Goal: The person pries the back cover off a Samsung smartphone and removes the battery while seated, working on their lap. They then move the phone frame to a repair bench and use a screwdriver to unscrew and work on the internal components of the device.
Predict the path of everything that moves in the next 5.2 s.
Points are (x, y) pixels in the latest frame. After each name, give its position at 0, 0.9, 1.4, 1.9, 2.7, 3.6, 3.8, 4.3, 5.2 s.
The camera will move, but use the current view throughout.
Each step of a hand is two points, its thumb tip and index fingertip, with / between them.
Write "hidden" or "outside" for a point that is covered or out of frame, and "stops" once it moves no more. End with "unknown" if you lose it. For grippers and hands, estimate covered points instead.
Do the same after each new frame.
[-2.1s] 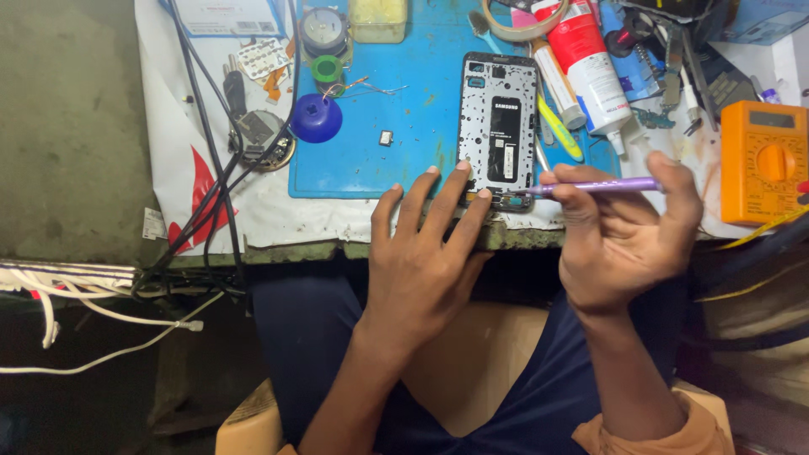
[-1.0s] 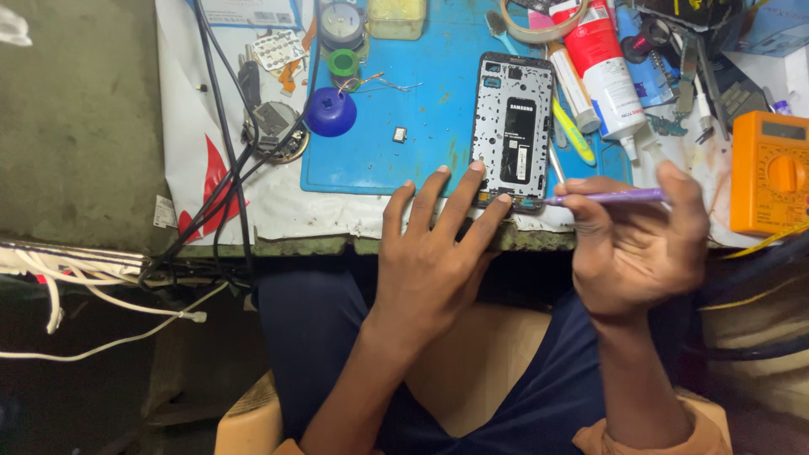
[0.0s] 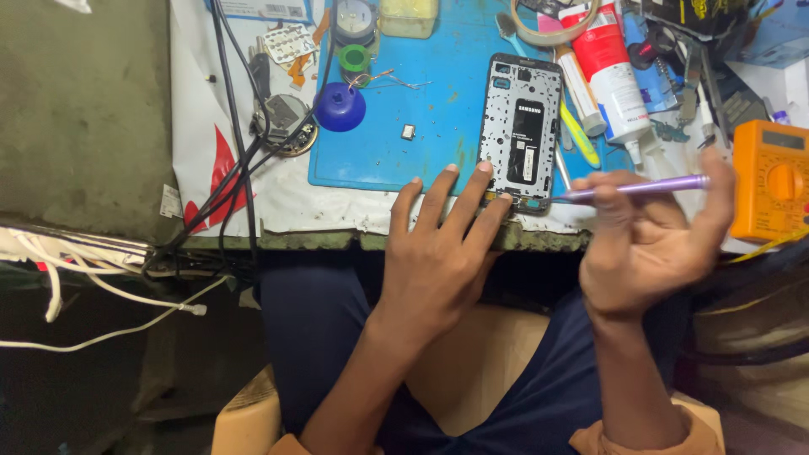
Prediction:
Samsung phone frame: (520, 133) (522, 131) (525, 132) (532, 136) (573, 67) (522, 124) (524, 123) (512, 131) (501, 130)
purple screwdriver: (632, 188) (605, 198) (633, 184) (601, 203) (625, 195) (600, 199) (586, 216) (548, 216) (642, 172)
left hand: (493, 247)/(503, 194) (478, 232)/(511, 195) (478, 235)/(516, 193) (522, 216)/(480, 125) (503, 158)/(516, 58) (541, 184)/(469, 100) (539, 182)/(479, 109) (506, 213)/(492, 140) (405, 142)/(403, 99)
right hand: (609, 183)/(706, 159) (579, 193)/(660, 175) (613, 180)/(703, 154) (564, 186)/(580, 164) (593, 173)/(598, 154) (575, 190)/(578, 166) (553, 207)/(562, 182) (544, 216)/(537, 191) (612, 155)/(618, 138)

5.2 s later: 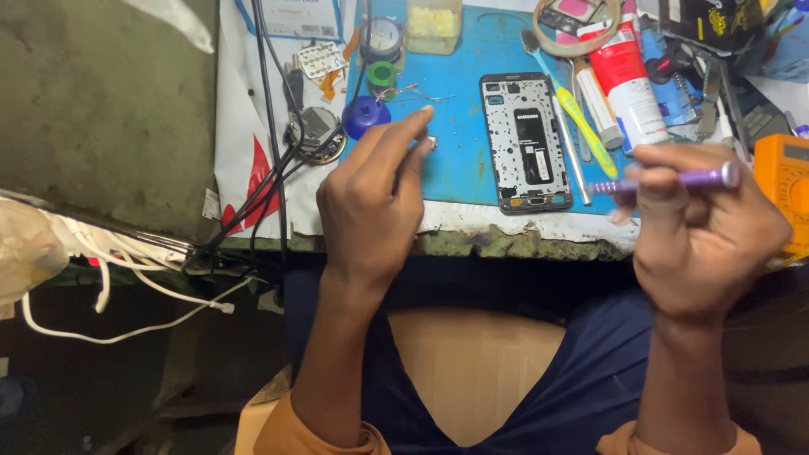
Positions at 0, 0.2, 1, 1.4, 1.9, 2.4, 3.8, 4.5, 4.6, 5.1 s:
purple screwdriver: (657, 182) (565, 145) (634, 161) (642, 188) (640, 191) (628, 198) (621, 190) (594, 171) (589, 168) (595, 163)
left hand: (430, 152)/(430, 112) (411, 142)/(418, 115) (467, 185)/(475, 150) (540, 239)/(536, 204) (541, 239)/(537, 202) (541, 238)/(536, 202) (540, 241)/(534, 201) (531, 270)/(531, 202) (530, 271)/(530, 203) (534, 265)/(531, 203)
right hand: (629, 166)/(635, 150) (570, 141)/(569, 131) (641, 146)/(625, 149) (658, 173)/(643, 172) (648, 176)/(639, 173) (629, 186)/(633, 172) (604, 177)/(623, 159) (569, 188)/(612, 124) (557, 186)/(608, 124) (551, 182)/(612, 110)

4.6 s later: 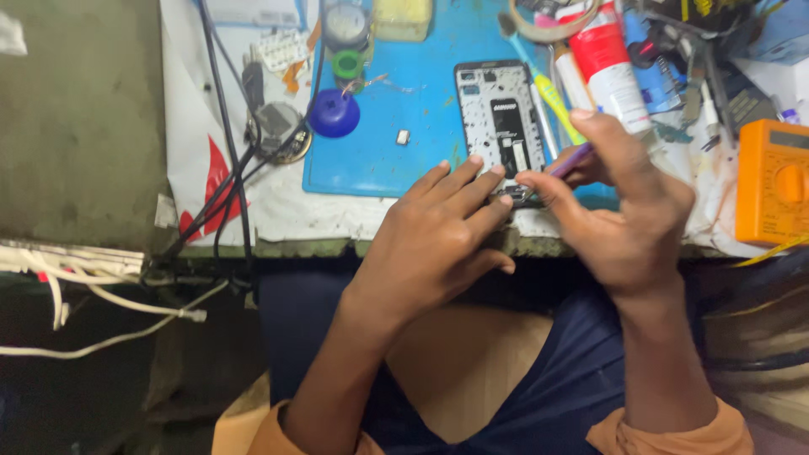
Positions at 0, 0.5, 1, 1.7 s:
left hand: (508, 271)/(507, 201) (511, 266)/(508, 201) (510, 264)/(509, 201) (509, 247)/(506, 201)
right hand: (534, 182)/(584, 117) (528, 178)/(588, 101) (531, 177)/(600, 100) (542, 196)/(573, 135)

